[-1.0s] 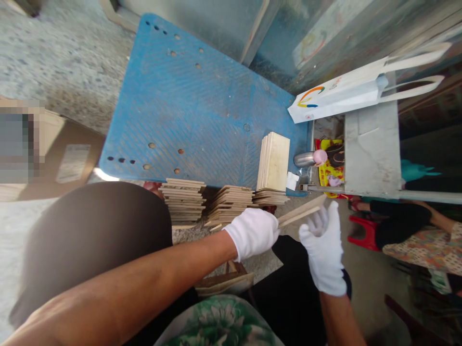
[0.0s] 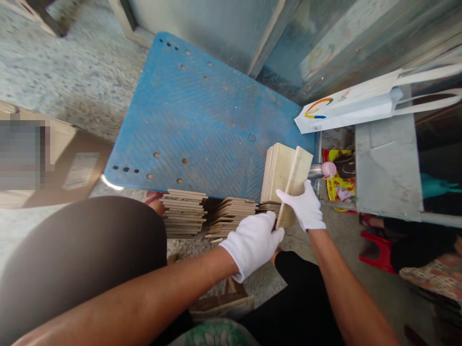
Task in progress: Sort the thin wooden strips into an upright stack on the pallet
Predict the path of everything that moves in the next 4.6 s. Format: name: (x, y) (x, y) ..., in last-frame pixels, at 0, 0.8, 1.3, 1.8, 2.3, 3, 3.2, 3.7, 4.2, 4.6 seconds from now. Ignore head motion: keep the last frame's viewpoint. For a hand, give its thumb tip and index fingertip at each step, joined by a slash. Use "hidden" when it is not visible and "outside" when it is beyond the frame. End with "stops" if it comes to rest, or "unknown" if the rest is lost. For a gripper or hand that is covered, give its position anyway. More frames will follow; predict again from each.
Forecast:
thin plywood strip: (294, 185) (284, 167) (283, 169) (287, 174) stops
thin plywood strip: hidden hidden hidden hidden (276, 214) (283, 226) (305, 241) (311, 247) (286, 221) (284, 214)
left hand: (281, 230)/(275, 226) (266, 242)/(265, 230) (267, 239)/(265, 232) (262, 253)/(263, 243) (264, 256)/(259, 248) (264, 238)/(262, 238) (275, 241)/(270, 232) (279, 247)/(275, 242) (285, 233)/(275, 246) (288, 224)/(276, 238)
right hand: (280, 194)/(298, 183) (271, 175)/(298, 170) (276, 172)/(294, 171) (277, 208)/(301, 209) (264, 213)/(295, 211) (279, 225)/(313, 219) (296, 245)/(343, 235) (304, 251)/(362, 233) (257, 248)/(296, 222) (258, 237)/(289, 208)

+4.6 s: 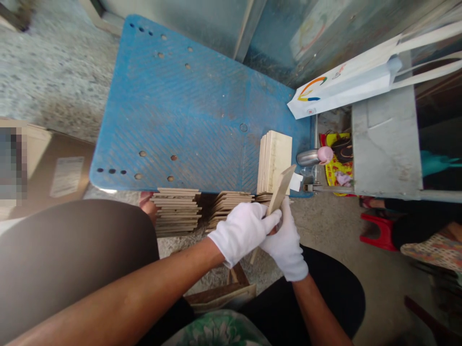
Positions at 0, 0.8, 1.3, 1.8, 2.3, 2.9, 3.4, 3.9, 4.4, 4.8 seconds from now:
thin plywood strip: (276, 204) (288, 158) (278, 155) (278, 156) (279, 162) stops
thin plywood strip: hidden hidden hidden hidden hidden (274, 204) (274, 205) (300, 224) (311, 235) (279, 210)
left hand: (281, 214)/(270, 229) (274, 213)/(277, 212) (272, 220)/(271, 219) (271, 222)/(270, 222) (257, 254)/(255, 252) (243, 261)/(244, 258) (246, 249)/(246, 250) (274, 232)/(270, 224) (276, 239)/(272, 238) (277, 222)/(269, 233)
right hand: (252, 229)/(283, 198) (276, 166)/(289, 162) (269, 163)/(290, 157) (266, 164)/(288, 161) unknown

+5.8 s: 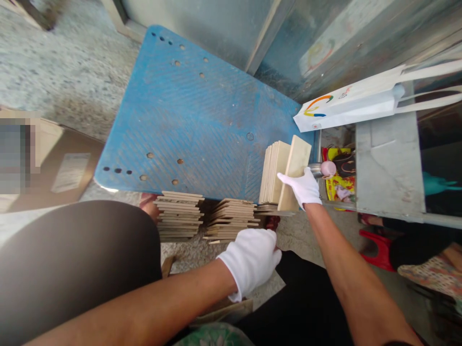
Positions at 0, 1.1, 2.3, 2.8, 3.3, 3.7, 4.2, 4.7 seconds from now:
thin plywood strip: hidden hidden (276, 213) (279, 219) (319, 249) (300, 232) (280, 217) (296, 187)
left hand: (278, 251)/(271, 245) (275, 249)/(271, 239) (257, 263)/(256, 262) (266, 254)/(261, 255) (285, 251)/(282, 238) (279, 249)/(272, 249) (282, 233)/(274, 245) (284, 232)/(276, 227)
right hand: (279, 175)/(298, 168) (289, 173)/(297, 176) (267, 210)/(296, 209) (279, 214)/(302, 215) unknown

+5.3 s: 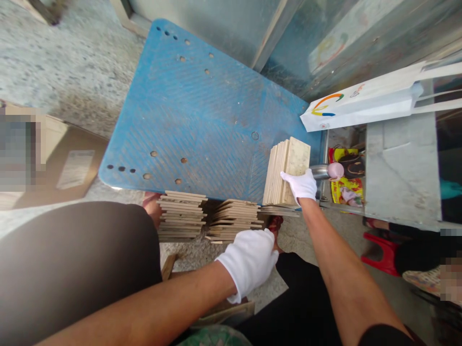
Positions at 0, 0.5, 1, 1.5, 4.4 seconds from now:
thin plywood strip: hidden hidden hidden (278, 211) (299, 200)
left hand: (276, 250)/(272, 243) (273, 253)/(270, 247) (272, 262)/(268, 254) (267, 262)/(263, 259) (294, 230)/(287, 227)
right hand: (281, 175)/(302, 171) (285, 174)/(300, 173) (284, 210)/(302, 212) (271, 212)/(301, 208) unknown

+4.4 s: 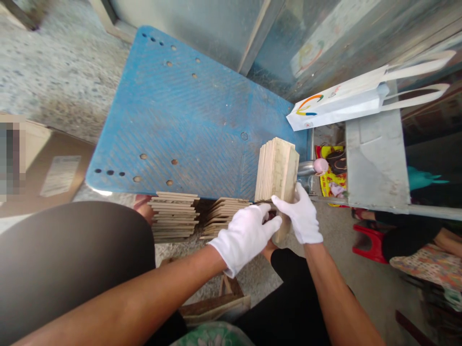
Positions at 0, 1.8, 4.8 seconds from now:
thin plywood strip: (287, 194) (284, 168) (284, 168)
left hand: (280, 219)/(275, 218) (261, 254)/(260, 251) (281, 218)/(275, 215)

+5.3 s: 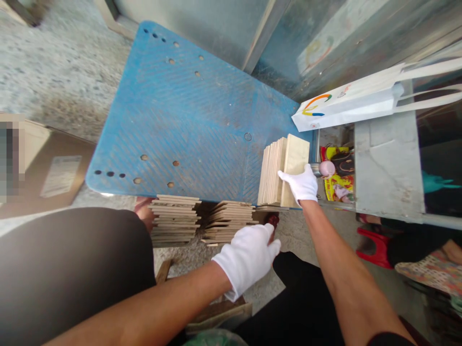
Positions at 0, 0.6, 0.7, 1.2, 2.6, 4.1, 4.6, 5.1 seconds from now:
thin plywood strip: hidden hidden hidden hidden (298, 229) (278, 216) (299, 180) (294, 170)
left hand: (279, 241)/(274, 236) (275, 244)/(270, 241) (275, 245)/(270, 241) (273, 253)/(270, 247) (277, 245)/(272, 235) (282, 225)/(282, 229) (279, 235)/(274, 232) (274, 242)/(268, 241)
right hand: (279, 174)/(301, 165) (276, 172)/(296, 167) (281, 170)/(299, 168) (284, 205)/(301, 206) unknown

